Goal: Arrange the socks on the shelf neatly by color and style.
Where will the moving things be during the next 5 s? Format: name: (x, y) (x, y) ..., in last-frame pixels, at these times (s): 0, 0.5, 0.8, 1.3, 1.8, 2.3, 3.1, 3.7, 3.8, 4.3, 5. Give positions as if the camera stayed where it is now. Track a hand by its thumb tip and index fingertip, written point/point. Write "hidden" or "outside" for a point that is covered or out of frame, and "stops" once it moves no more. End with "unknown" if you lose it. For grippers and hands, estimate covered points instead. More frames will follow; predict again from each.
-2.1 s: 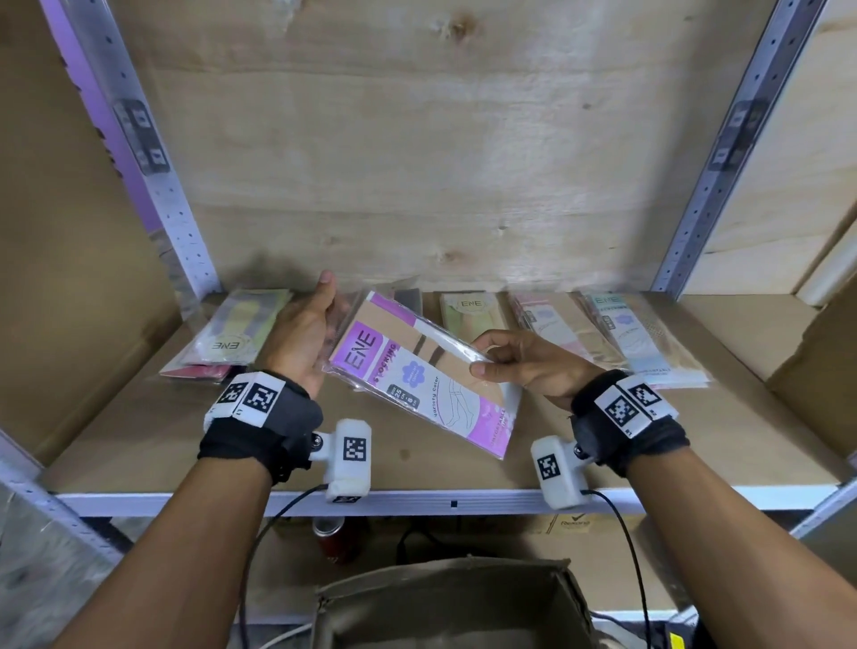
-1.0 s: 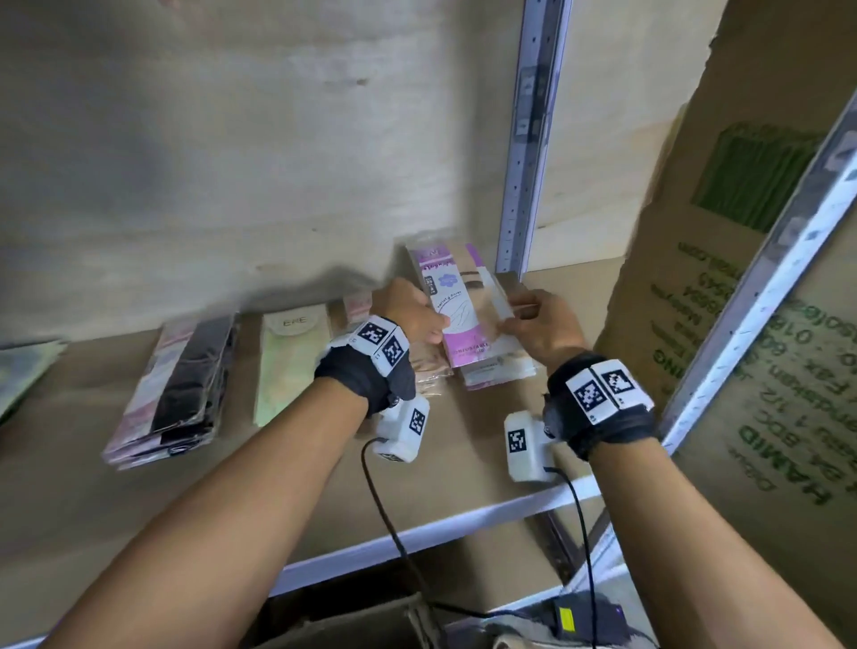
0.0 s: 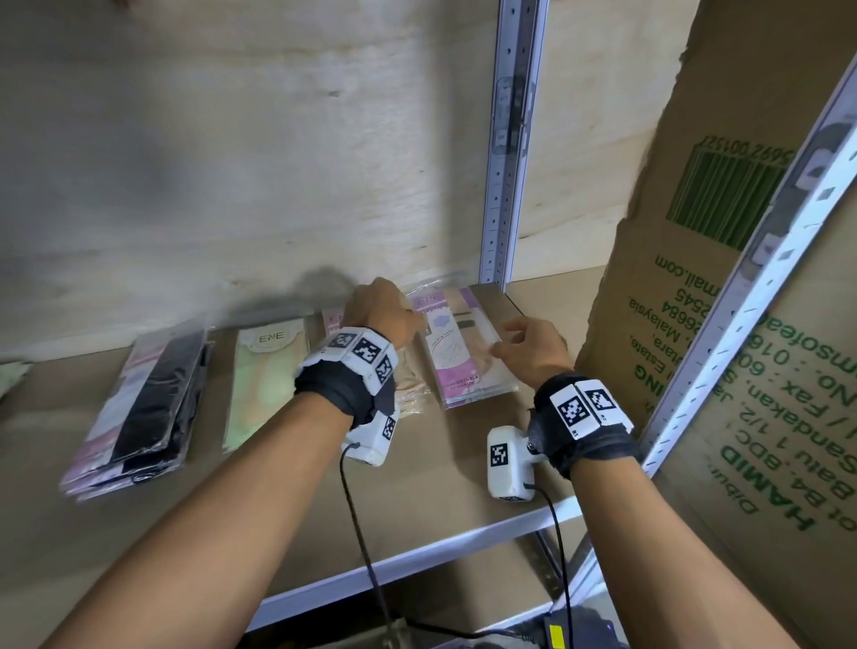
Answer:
green packet of gray-blue liner socks: (11, 377) (11, 377) (11, 377) (11, 377) (11, 377) outside (170, 471) (172, 396) (168, 402) (151, 460) (240, 346)
left hand: (422, 316)/(406, 326) (351, 367)/(345, 370) (345, 369)/(340, 374) (99, 367)/(103, 368) outside outside (8, 467)/(52, 457) (125, 446)/(135, 423) (126, 440)/(133, 415) (9, 404)/(48, 404) (208, 390)/(201, 365)
right hand: (494, 344)/(505, 324) (403, 363)/(407, 346) (397, 367)/(400, 350) (278, 365)/(264, 366) outside outside (182, 382)/(196, 390) (153, 424)/(186, 412) (169, 428)/(193, 411) (183, 464)/(182, 437) (266, 379)/(292, 353)

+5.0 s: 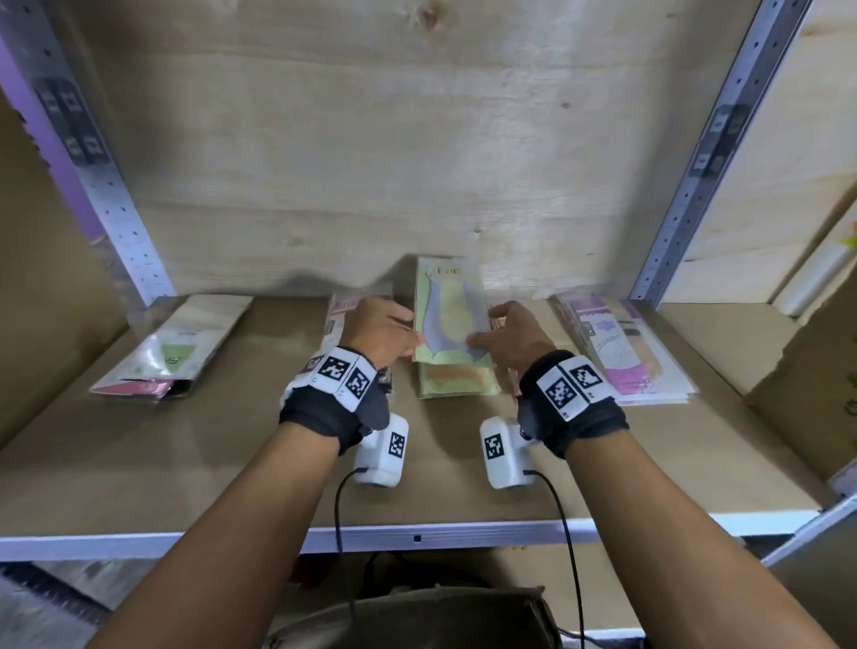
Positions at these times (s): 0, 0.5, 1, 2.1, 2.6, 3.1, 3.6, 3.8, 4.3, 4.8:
green packet of gray-blue liner socks: (450, 310) (452, 337) (441, 354) stops
green packet of white liner socks: (185, 337) (185, 337) (185, 337) (170, 335) (288, 295) (383, 373) (425, 337) (435, 332) (432, 325) (452, 308)
left hand: (421, 342)/(411, 321) (418, 352)/(411, 342) (409, 311)/(395, 317) (129, 384)/(122, 332) (253, 227)/(256, 226) (300, 274)/(320, 328) (370, 279)/(387, 322) (384, 292)/(394, 333) (365, 288)/(379, 324) (423, 332)/(414, 322)
right hand: (468, 343)/(484, 326) (481, 357)/(489, 336) (479, 332)/(475, 331) (207, 341)/(211, 339) (337, 256)/(331, 282) (409, 339)/(422, 389) (469, 314)/(454, 345) (478, 310)/(458, 333) (460, 316)/(457, 326) (474, 326)/(488, 312)

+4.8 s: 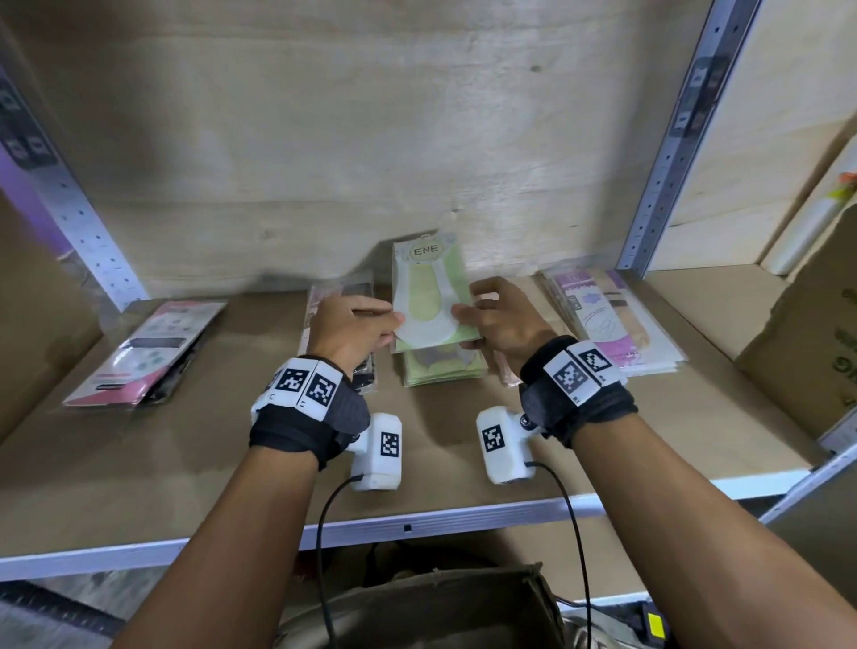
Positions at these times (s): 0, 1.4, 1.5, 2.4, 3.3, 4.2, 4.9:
green packet of white liner socks: (431, 292) (437, 326) (428, 308) stops
pink-label beige stocking packet: (146, 352) (146, 352) (146, 352) (148, 350) (307, 353) (389, 353) (390, 340)
left hand: (402, 318)/(392, 309) (414, 327)/(401, 327) (391, 294)/(384, 303) (25, 383)/(30, 380) (239, 257)/(229, 250) (330, 259)/(348, 289) (332, 287)/(357, 324)
right hand: (454, 308)/(468, 294) (470, 326)/(473, 316) (457, 308)/(455, 304) (138, 375)/(193, 343) (318, 287)/(336, 323) (388, 291)/(392, 332) (421, 283)/(418, 321)

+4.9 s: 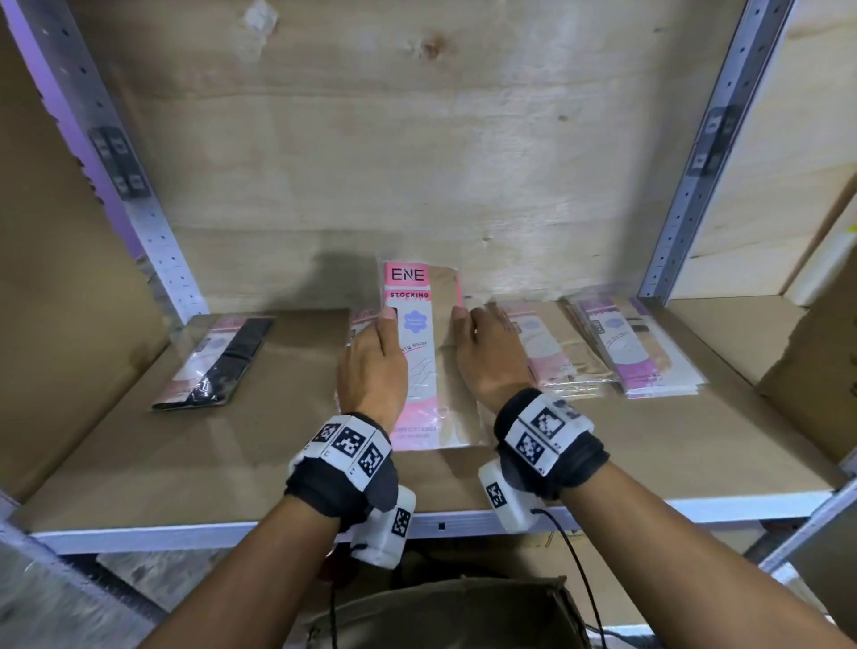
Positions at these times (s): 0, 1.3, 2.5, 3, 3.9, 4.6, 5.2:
pink-label beige stocking packet: (427, 355) (477, 311) (555, 337) (535, 332) stops
pink-label black stocking packet: (214, 360) (214, 360) (214, 360) (214, 360) (217, 357) (358, 393) (421, 367)
left hand: (383, 304)/(400, 338) (437, 301)/(445, 333) (557, 346)/(516, 344) (295, 330)/(293, 338) (114, 366)/(130, 371) (245, 317)/(251, 363) (337, 300)/(368, 328)
right hand: (459, 304)/(454, 338) (514, 303)/(505, 332) (571, 346)/(588, 329) (406, 335)/(397, 344) (214, 380)/(231, 375) (400, 364)/(386, 355) (466, 333)/(463, 350)

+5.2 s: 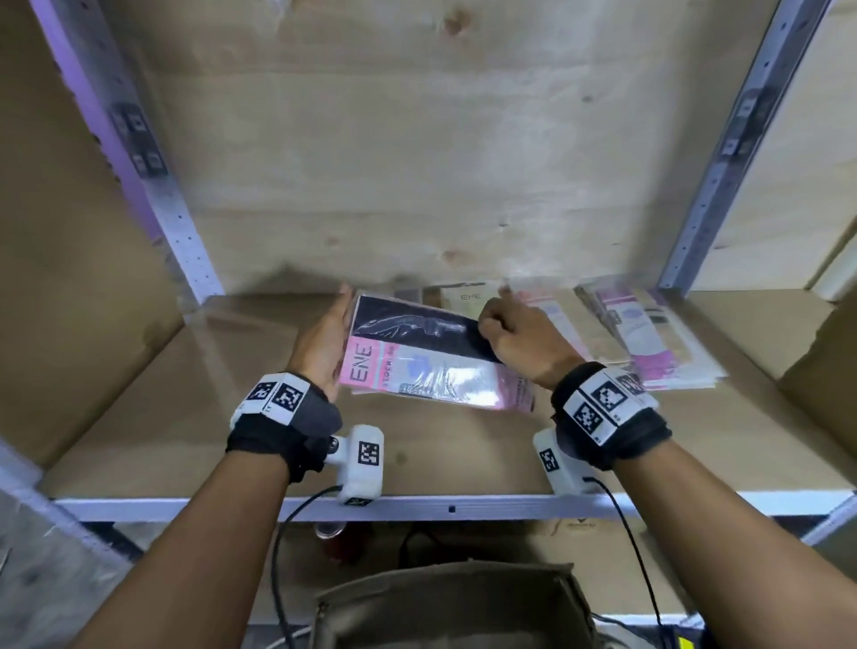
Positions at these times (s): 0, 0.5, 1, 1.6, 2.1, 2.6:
pink-label black stocking packet: (435, 352) (451, 348) (461, 341) (427, 299) (416, 296) (390, 321)
left hand: (353, 283)/(383, 311) (384, 282)/(404, 312) (317, 279)/(368, 308) (388, 293)/(406, 314) (389, 314)/(381, 303) (370, 351)/(364, 351)
right hand: (482, 319)/(478, 336) (500, 317)/(502, 337) (518, 323)/(517, 340) (461, 318)/(472, 332) (434, 307)/(440, 330) (409, 338)/(424, 347)

